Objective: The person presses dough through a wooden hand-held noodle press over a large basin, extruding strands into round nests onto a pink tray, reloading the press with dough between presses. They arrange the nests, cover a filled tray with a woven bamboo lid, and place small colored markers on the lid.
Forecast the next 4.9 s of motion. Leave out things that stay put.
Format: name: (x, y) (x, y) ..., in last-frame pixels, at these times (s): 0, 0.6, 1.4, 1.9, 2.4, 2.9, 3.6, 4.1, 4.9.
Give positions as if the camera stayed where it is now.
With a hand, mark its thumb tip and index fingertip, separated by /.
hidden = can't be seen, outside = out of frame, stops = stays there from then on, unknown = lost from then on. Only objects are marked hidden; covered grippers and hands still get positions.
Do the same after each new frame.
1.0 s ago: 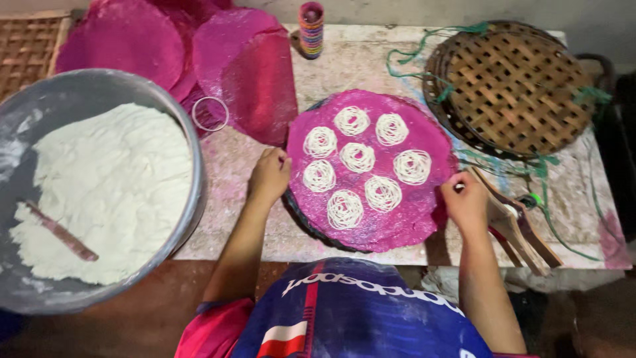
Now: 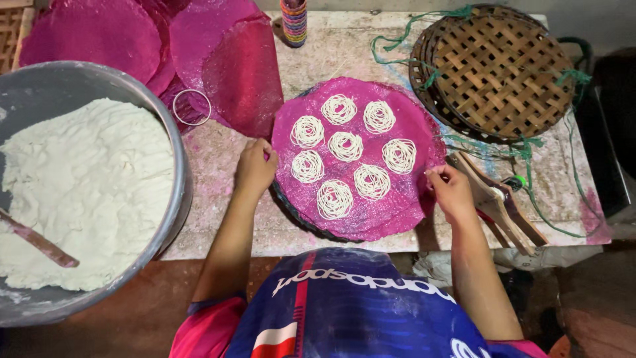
pink mesh sheet with eight noodle nests: (356, 159) (359, 158) (352, 159) (350, 147) (429, 82) (528, 54) (503, 76) (511, 72) (511, 72)
left hand: (275, 151)/(268, 151) (282, 139)/(275, 132) (281, 142)/(273, 139) (275, 121)/(275, 119) (345, 13)/(344, 15) (481, 0)/(475, 6) (448, 47)/(441, 43) (389, 73)/(387, 65) (251, 225)/(243, 209)
right hand: (428, 173)/(427, 175) (421, 164)/(420, 164) (417, 141)/(413, 139) (427, 120)/(420, 114) (538, 65)/(528, 59) (607, 50)/(599, 52) (568, 87)/(566, 87) (540, 86)/(541, 93) (293, 12)/outside

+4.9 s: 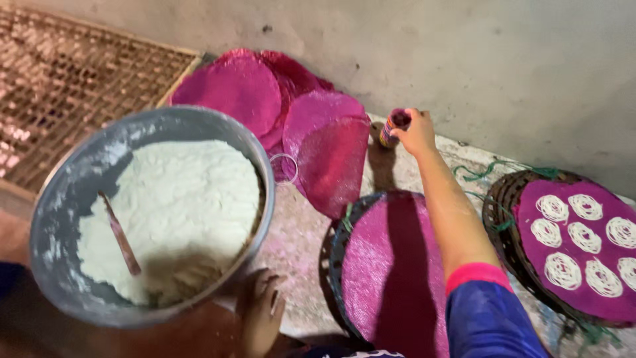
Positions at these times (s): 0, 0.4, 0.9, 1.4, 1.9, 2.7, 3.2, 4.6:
small orange cup: hidden hidden (418, 172) (508, 302) (538, 252) (541, 255) stops
small blue cup: hidden hidden (407, 172) (456, 315) (445, 303) (426, 292) (597, 280) outside
small dark purple cup: (399, 118) (403, 119) (430, 174) (519, 307) (545, 240) (561, 183) stops
left hand: (282, 298)/(282, 280) (294, 275)/(299, 261) (327, 269)/(335, 256) (450, 313)/(457, 298) (443, 305)/(441, 287) (428, 294)/(423, 273) (498, 328)/(495, 309) (467, 317)/(470, 311)
right hand: (389, 130)/(403, 107) (387, 126)/(409, 101) (405, 182)/(420, 161) (504, 323)/(516, 285) (537, 250)/(562, 231) (537, 199)/(545, 184) (612, 279)/(607, 270) outside

